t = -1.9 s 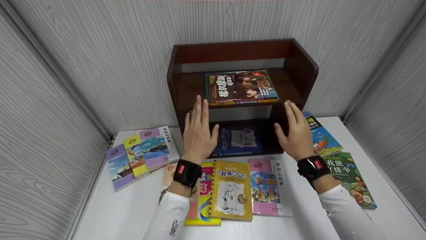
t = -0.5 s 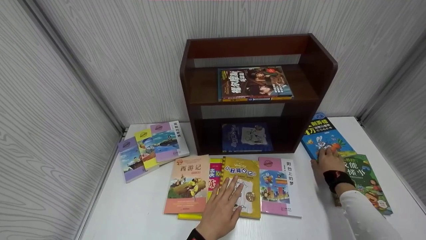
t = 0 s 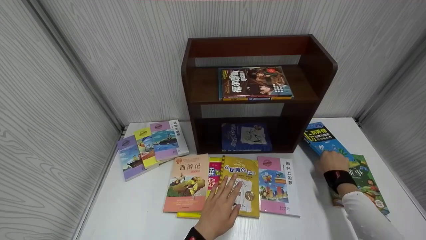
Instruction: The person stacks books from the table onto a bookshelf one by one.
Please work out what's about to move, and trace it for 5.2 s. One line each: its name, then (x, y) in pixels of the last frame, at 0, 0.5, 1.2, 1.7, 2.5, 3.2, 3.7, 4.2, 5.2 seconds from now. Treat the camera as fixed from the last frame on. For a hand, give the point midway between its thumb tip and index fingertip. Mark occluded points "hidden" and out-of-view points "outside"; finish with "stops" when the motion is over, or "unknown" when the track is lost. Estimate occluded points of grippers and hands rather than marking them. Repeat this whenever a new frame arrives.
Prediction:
blue and black rabbit book: (327, 143) (328, 145) (337, 147) (340, 161) (289, 172) (257, 194) (253, 191) (257, 192) (256, 184)
left hand: (239, 190) (234, 190) (232, 190) (231, 189) (232, 184) (217, 178) (220, 183) (220, 184) (218, 180)
right hand: (319, 160) (325, 151) (350, 163) (358, 179) (314, 194) (276, 207) (266, 209) (289, 184) (287, 185)

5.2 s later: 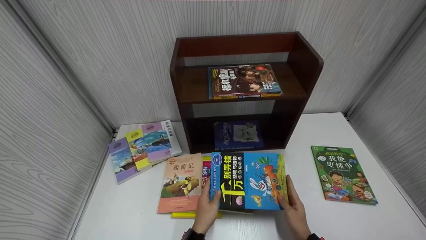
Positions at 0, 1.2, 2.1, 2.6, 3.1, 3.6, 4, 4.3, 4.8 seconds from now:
blue and black rabbit book: (248, 181) (243, 148) (241, 141) (239, 134) (237, 130) stops
left hand: (211, 179) (218, 153) (216, 149) (214, 144) stops
right hand: (280, 180) (263, 151) (258, 146) (263, 141) (263, 141) (262, 140) (262, 141) (262, 141) (266, 143)

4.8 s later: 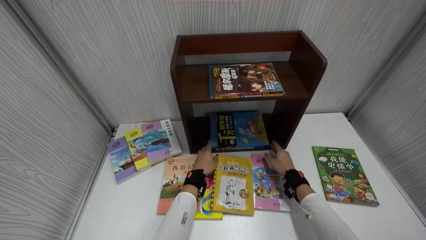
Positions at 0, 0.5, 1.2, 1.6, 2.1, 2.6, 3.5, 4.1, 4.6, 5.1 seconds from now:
green children's book: (344, 175) (344, 175) (344, 175) (345, 175) (344, 174) (346, 174) (322, 167) (271, 175) (254, 187) (249, 183)
left hand: (211, 144) (208, 154) (203, 190) (206, 190) (205, 190) (204, 189) (206, 188) (220, 182) (218, 175) (217, 168)
right hand: (267, 144) (292, 157) (321, 177) (323, 179) (333, 180) (339, 180) (333, 182) (286, 187) (262, 194) (256, 191)

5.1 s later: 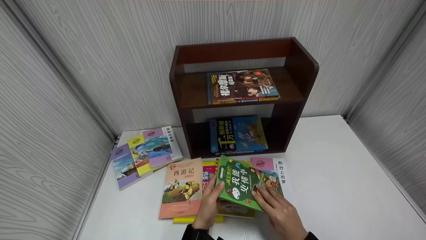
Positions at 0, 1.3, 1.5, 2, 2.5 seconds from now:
green children's book: (248, 185) (249, 137) (251, 126) (252, 104) (250, 97)
left hand: (217, 172) (204, 137) (206, 127) (213, 103) (220, 99)
right hand: (256, 194) (281, 148) (284, 137) (284, 111) (278, 98)

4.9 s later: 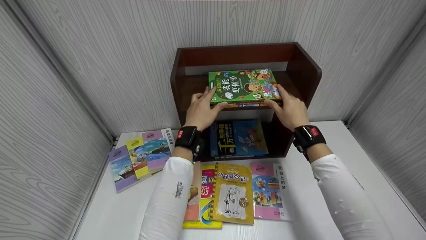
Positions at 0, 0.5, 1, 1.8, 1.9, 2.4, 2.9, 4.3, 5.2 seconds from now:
pink and white illustrated book: (271, 191) (271, 191) (271, 191) (271, 191) (271, 191) (272, 192) (270, 198) (253, 187) (247, 195)
left hand: (219, 91) (217, 90) (213, 105) (213, 170) (216, 176) (233, 194) (231, 194) (230, 177) (237, 189)
right hand: (269, 89) (271, 90) (277, 103) (271, 159) (272, 164) (272, 168) (272, 174) (259, 173) (255, 184)

